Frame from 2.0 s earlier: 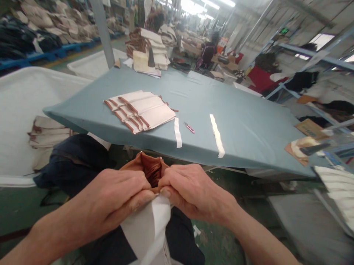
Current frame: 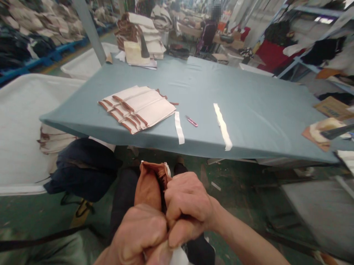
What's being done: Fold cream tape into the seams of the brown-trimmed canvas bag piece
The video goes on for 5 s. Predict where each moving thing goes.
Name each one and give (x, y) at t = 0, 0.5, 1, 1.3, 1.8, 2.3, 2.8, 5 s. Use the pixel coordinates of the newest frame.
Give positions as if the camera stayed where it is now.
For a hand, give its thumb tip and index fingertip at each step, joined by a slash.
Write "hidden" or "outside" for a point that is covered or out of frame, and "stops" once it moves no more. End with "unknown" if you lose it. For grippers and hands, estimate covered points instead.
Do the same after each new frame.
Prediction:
brown-trimmed canvas bag piece: (155, 202) (149, 217) (160, 222) (158, 225) (157, 221) (161, 232) (155, 233) (152, 232)
left hand: (178, 227)/(164, 251) (131, 199)/(122, 225) (124, 181)/(140, 170) (147, 182)/(159, 188) (152, 186)/(149, 204) (155, 188)/(153, 207) (156, 190)/(153, 212) (143, 190)/(149, 196)
right hand: outside/(170, 226) (184, 192)/(171, 182) (172, 189)/(190, 200) (165, 182)/(187, 187) (161, 194)/(169, 189) (160, 202)/(170, 194) (162, 195)/(170, 196) (157, 198)/(163, 198)

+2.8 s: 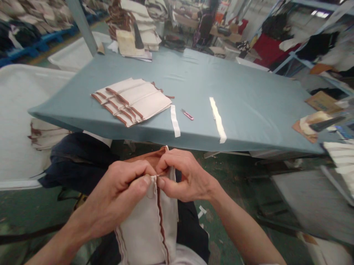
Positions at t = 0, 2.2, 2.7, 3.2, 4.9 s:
left hand: (150, 175)/(148, 196) (138, 177)/(144, 183) (140, 179)/(140, 189) (143, 181)/(135, 191) unknown
right hand: (156, 180)/(164, 181) (151, 184)/(158, 184) (159, 182)/(160, 188) (154, 181)/(155, 187) (132, 216)/(156, 187)

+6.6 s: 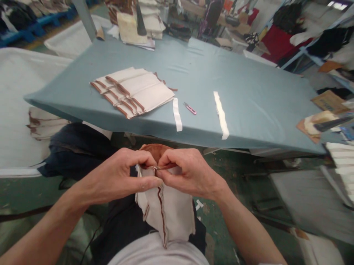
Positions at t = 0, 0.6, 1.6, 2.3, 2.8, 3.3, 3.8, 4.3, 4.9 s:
brown-trimmed canvas bag piece: (165, 199) (159, 195) (152, 199) (154, 199) (155, 198) (154, 193) (149, 196) (150, 200) (149, 200)
left hand: (156, 176)/(150, 181) (156, 168)/(151, 180) (145, 170)/(146, 179) (152, 162)/(145, 178) (144, 169)/(146, 178) (140, 172)/(148, 174) (143, 168)/(144, 177) (145, 170)/(150, 173) unknown
right hand: (160, 170)/(164, 174) (157, 169)/(165, 171) (152, 177)/(156, 174) (145, 174)/(163, 173) (152, 172)/(159, 177) (152, 167)/(156, 171) (157, 162)/(164, 170) (146, 159)/(154, 177) (145, 180)/(161, 183)

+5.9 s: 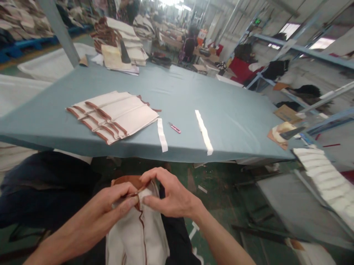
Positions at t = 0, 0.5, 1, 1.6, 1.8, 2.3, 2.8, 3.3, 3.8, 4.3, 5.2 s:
brown-trimmed canvas bag piece: (137, 225) (147, 201) (144, 207) (143, 218) (154, 224) (138, 234) (146, 231) (148, 232) (131, 227) (122, 226) (139, 223)
white tape strip: (162, 135) (162, 133) (163, 133) (159, 149) (161, 167) (148, 184) (150, 190) (149, 186) (145, 186) (135, 187) (143, 165)
left hand: (139, 196)/(134, 210) (152, 179)/(148, 189) (151, 174)/(152, 177) (163, 167)/(167, 166) (162, 171)/(169, 162) (145, 175)/(145, 188) (149, 182)/(142, 205) (156, 190)/(151, 205) (121, 187)/(124, 214) (113, 204)/(122, 209) (128, 207)/(132, 217)
right hand: (145, 191)/(145, 180) (165, 150)/(162, 146) (167, 134)/(166, 143) (162, 141)/(164, 150) (174, 158)/(176, 169) (181, 180)/(179, 190) (185, 183)/(181, 181) (146, 183)/(145, 186) (147, 183)/(147, 187) (131, 185)/(132, 187) (140, 157)/(145, 165)

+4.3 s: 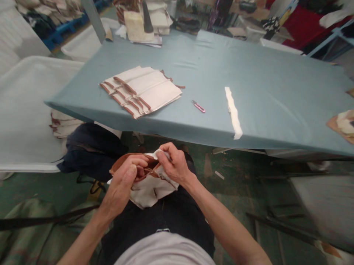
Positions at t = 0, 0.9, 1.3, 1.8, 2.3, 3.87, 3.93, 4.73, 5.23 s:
brown-trimmed canvas bag piece: (148, 184) (164, 182) (153, 184) (150, 184) (149, 182) (150, 194) (151, 194) (143, 208) (145, 206)
white tape strip: (159, 155) (169, 129) (158, 161) (155, 162) (154, 161) (152, 181) (152, 182) (159, 207) (151, 206)
left hand: (140, 165)/(148, 171) (155, 167)/(158, 177) (153, 163)/(156, 169) (147, 164)/(155, 162) (152, 167)/(156, 163) (141, 169)/(142, 177) (142, 170)/(143, 177) (149, 180)/(151, 190) (138, 175)/(141, 181)
right hand: (155, 153)/(155, 156) (166, 123)/(169, 134) (158, 159)/(158, 166) (155, 158)/(156, 167) (156, 158)/(155, 165) (135, 169)/(151, 171) (137, 167)/(150, 171) (142, 182)/(139, 161) (152, 175)/(162, 175)

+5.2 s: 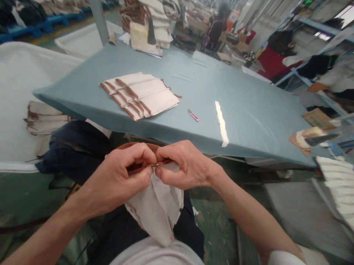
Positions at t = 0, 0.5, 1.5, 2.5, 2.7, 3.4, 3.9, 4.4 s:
brown-trimmed canvas bag piece: (155, 197) (160, 198) (158, 209) (152, 210) (156, 208) (186, 179) (168, 180) (148, 184)
white tape strip: (161, 197) (163, 201) (164, 214) (150, 227) (153, 223) (161, 178) (157, 171) (154, 190)
left hand: (149, 169)/(151, 175) (147, 173)/(159, 178) (152, 177)/(138, 189) (152, 186)/(122, 202) (143, 170)/(117, 190) (136, 128)/(154, 166) (161, 151)/(153, 163) (159, 157)/(157, 167)
right hand: (160, 170)/(170, 170) (158, 172)/(166, 173) (165, 182)/(163, 188) (159, 182)/(162, 180) (169, 157)/(171, 166) (200, 147)/(205, 146) (214, 129)/(204, 131) (154, 168)/(162, 162)

